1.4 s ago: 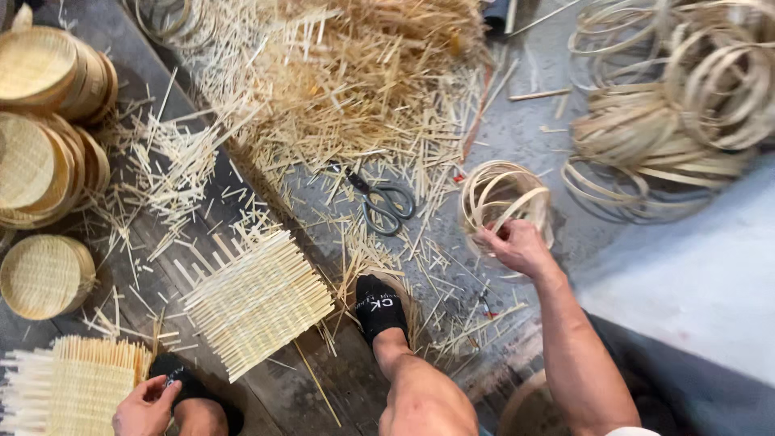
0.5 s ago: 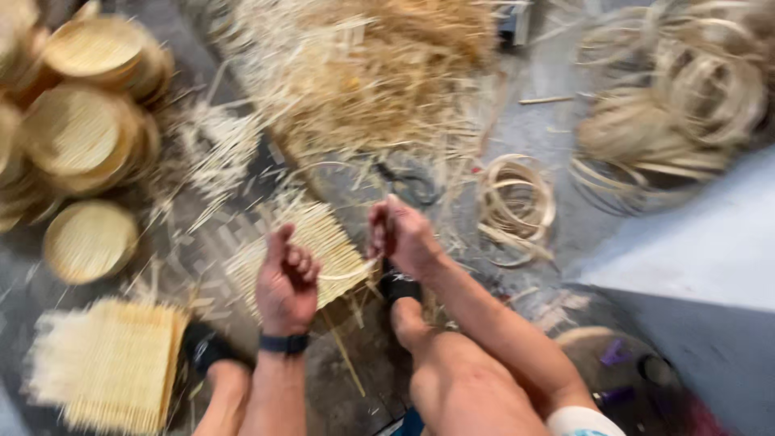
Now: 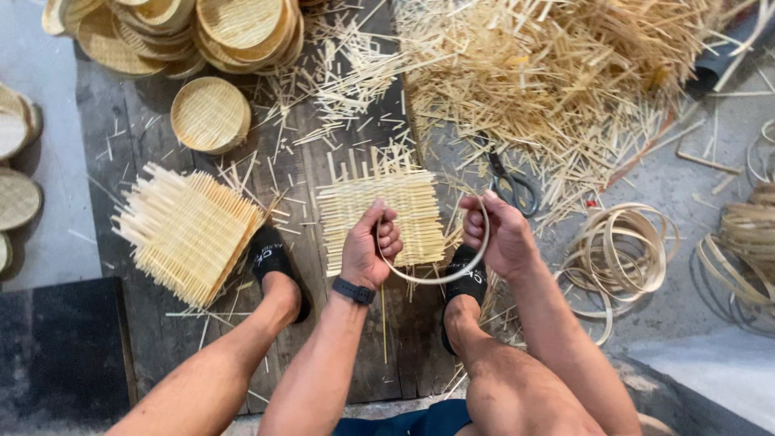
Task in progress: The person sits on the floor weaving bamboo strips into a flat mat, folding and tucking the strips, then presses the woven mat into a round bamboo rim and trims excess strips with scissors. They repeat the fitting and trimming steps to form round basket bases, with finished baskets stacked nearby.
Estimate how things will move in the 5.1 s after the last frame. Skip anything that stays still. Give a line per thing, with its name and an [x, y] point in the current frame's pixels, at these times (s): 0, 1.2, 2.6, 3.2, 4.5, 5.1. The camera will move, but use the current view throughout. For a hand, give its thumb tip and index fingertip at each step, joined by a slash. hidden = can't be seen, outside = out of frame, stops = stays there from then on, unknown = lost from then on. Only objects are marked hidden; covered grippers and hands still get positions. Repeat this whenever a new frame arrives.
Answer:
thin bamboo rim hoop: [432, 231] [433, 242] [418, 231] [391, 219] stops
left hand: [376, 198]/[390, 214] [400, 217]/[384, 210] [352, 195]/[367, 215] [337, 202]/[339, 203] [350, 220]/[344, 214] [353, 220]/[347, 214]
right hand: [488, 193]/[468, 206] [470, 195]/[450, 194] [438, 169]/[442, 199] [428, 199]/[430, 194] [423, 210]/[428, 205] [426, 211]/[431, 204]

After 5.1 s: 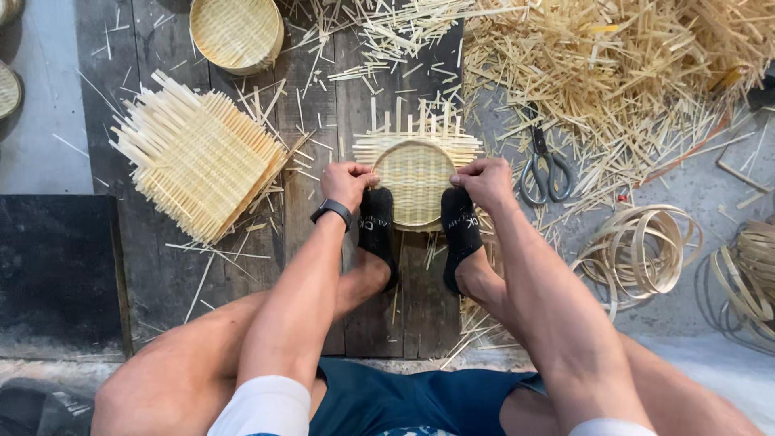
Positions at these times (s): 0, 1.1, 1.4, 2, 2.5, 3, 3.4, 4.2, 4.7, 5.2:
large dark metal scissors: [541, 157] [541, 157] [541, 157] [541, 160] [538, 186] [487, 210] [500, 203] [499, 187] [496, 185] [482, 185]
woven bamboo mat: [415, 179] [416, 194] [417, 189] [408, 197] [416, 189] [421, 183] [420, 181] [427, 189] stops
thin bamboo rim hoop: [415, 183] [417, 198] [416, 192] [406, 196] [414, 187] [421, 182] [420, 181] [427, 189] stops
round wooden mold with block handle: hidden hidden hidden [403, 194] [413, 187] [421, 183] [418, 181] [428, 189] stops
left hand: [377, 176]/[371, 168] [414, 146]/[412, 151] [414, 148]/[410, 139] [382, 241]/[397, 235] [432, 202]/[410, 156] [444, 206]/[423, 160] [444, 201]/[426, 160] [435, 214]/[449, 180] [451, 204]/[416, 157] [432, 214]/[437, 164]
right hand: [455, 178]/[461, 172] [427, 148]/[424, 150] [441, 136]/[441, 133] [533, 194]/[543, 183] [522, 216]/[528, 212] [465, 217]/[467, 235] [485, 219]/[515, 213] [507, 198]/[524, 190] [499, 196]/[520, 182] [493, 194]/[515, 177]

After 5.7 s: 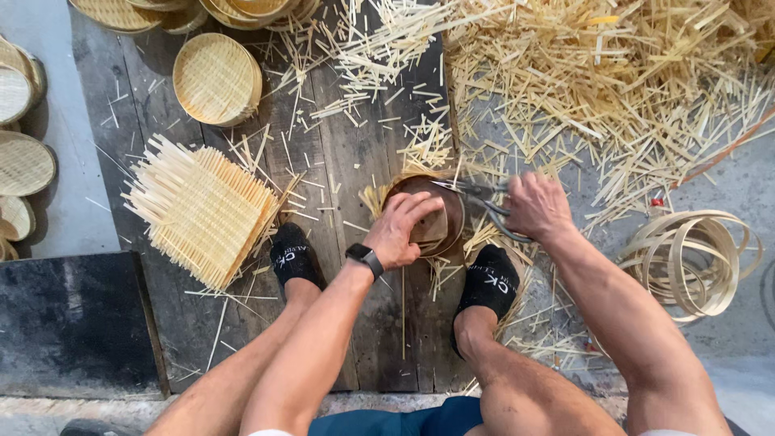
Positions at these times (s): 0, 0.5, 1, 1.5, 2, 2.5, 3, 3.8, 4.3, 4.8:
large dark metal scissors: [487, 197] [491, 196] [486, 196] [495, 195] [495, 194] [546, 178] [553, 176] stops
woven bamboo mat: [423, 214] [422, 212] [418, 211] [422, 209] [422, 211] [424, 217] [438, 222] [435, 221] [416, 214] [427, 208]
thin bamboo rim hoop: [424, 214] [422, 212] [418, 211] [422, 209] [422, 211] [424, 217] [438, 222] [435, 221] [416, 214] [427, 208]
round wooden mold with block handle: [424, 217] [423, 216] [418, 212] [421, 210] [424, 211] [424, 218] [437, 225] [434, 220] [413, 213] [435, 216]
left hand: [415, 246]/[442, 201] [436, 241]/[432, 200] [438, 240]/[417, 188] [437, 224]/[395, 181] [424, 235]/[421, 183] [414, 190]/[390, 168] [430, 180]/[424, 179] [401, 210]/[401, 206] [395, 241]/[397, 236] [397, 211]/[398, 198]
right hand: [505, 203]/[521, 191] [515, 203]/[525, 191] [507, 198]/[521, 192] [508, 199]/[524, 189] [505, 208]/[529, 187] [534, 200]/[570, 189] [465, 202]/[468, 202] [467, 221]/[467, 225] [446, 228]/[441, 232] [427, 237]/[445, 207]

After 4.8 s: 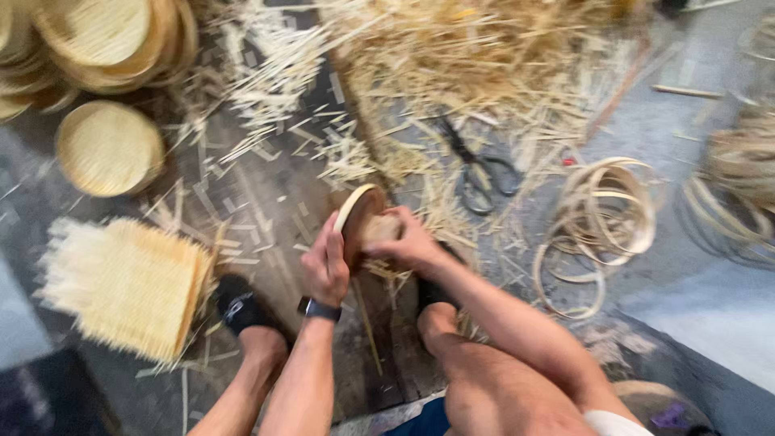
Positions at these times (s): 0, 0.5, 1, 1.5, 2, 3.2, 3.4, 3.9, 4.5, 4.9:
woven bamboo mat: [360, 224] [314, 226] [129, 153] [112, 149] [101, 150] stops
thin bamboo rim hoop: [360, 224] [314, 226] [129, 153] [112, 149] [101, 150] stops
round wooden mold with block handle: [373, 229] [422, 230] [458, 250] [465, 248] [368, 221] hidden hidden hidden hidden hidden
woven bamboo mat: hidden hidden hidden hidden hidden [308, 243] [331, 233] stops
thin bamboo rim hoop: hidden hidden hidden hidden hidden hidden hidden hidden [616, 204] [635, 178]
left hand: [332, 235]/[332, 221] [360, 235]/[335, 215] [186, 193]/[188, 180] [173, 175]/[172, 169] [340, 209]/[347, 206] [349, 274]/[348, 255] [359, 277]/[339, 251] [311, 248]/[304, 239] [258, 247]/[224, 240] [254, 235]/[233, 219]
right hand: [371, 251]/[384, 216] [452, 235]/[426, 226] [485, 245]/[465, 241] [491, 244]/[472, 228] [399, 208]/[378, 214] [394, 205]/[392, 207] [391, 216]/[391, 204] [392, 218]/[391, 204] [601, 232]/[605, 226] [616, 200]/[616, 193]

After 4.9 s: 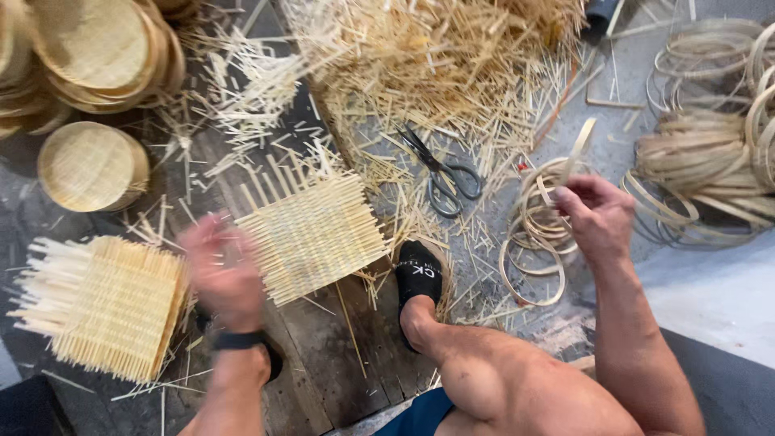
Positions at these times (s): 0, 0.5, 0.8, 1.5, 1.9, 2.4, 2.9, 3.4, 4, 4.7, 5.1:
woven bamboo mat: [310, 236] [310, 236] [310, 236] [310, 236] [310, 236] [310, 236] [310, 236] [310, 236] [310, 236] [317, 229] [329, 235]
thin bamboo rim hoop: [574, 170] [393, 267] [377, 288] [317, 241] [322, 254] [325, 230] [324, 229] [327, 230] [327, 232] [320, 234] [331, 235]
left hand: [239, 235]/[219, 221] [342, 223]/[360, 215] [289, 189]/[327, 243] [236, 214]/[259, 219] [263, 214]/[269, 240] [289, 235]/[279, 223] [288, 240]/[281, 236] [292, 239]/[284, 237] [293, 241]/[283, 240] [303, 194]/[307, 196] [306, 198]/[309, 201]
right hand: [561, 189]/[560, 184] [377, 226]/[375, 203] [334, 257]/[327, 247] [347, 168]/[343, 195] [346, 185]/[354, 211] [354, 205]/[356, 197] [356, 206]/[358, 197] [357, 207]/[361, 199] [352, 211]/[351, 192] [314, 241]/[301, 212] [321, 192]/[322, 195]

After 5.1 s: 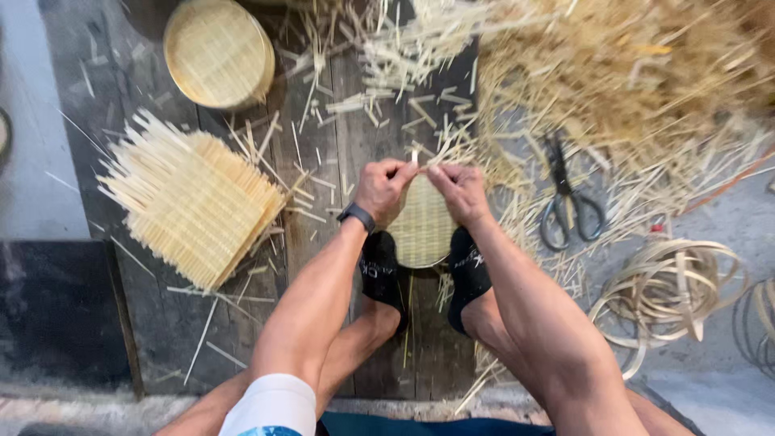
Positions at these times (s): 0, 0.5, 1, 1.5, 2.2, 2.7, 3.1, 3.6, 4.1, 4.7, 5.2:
large dark metal scissors: [566, 196] [566, 196] [558, 194] [553, 230] [505, 231] [492, 209] [493, 209] [493, 208] [503, 207] [497, 202] [486, 199]
round wooden mold with block handle: hidden [432, 193] [420, 223] [430, 222] [432, 219] [440, 222] [441, 226] [436, 223] stops
woven bamboo mat: [421, 217] [441, 204] [424, 227] [434, 224] [433, 221] [442, 223] [441, 227] [436, 222] stops
thin bamboo rim hoop: [421, 217] [421, 220] [420, 225] [430, 222] [432, 219] [440, 222] [441, 226] [436, 223] stops
left hand: [413, 169]/[411, 171] [425, 231]/[429, 223] [452, 235]/[406, 192] [449, 250]/[461, 211] [456, 242]/[439, 205] [447, 253]/[454, 213] [436, 255]/[460, 222] [456, 241]/[451, 205] [457, 246]/[431, 197] [446, 249]/[439, 199] [430, 251]/[449, 201]
right hand: [432, 169]/[428, 171] [608, 236]/[609, 231] [546, 222]/[575, 197] [529, 247]/[535, 257] [500, 247]/[532, 234] [525, 226]/[534, 213] [519, 217]/[529, 202] [515, 219]/[527, 206] [520, 214]/[534, 200] [502, 223]/[527, 201] [511, 209]/[519, 194]

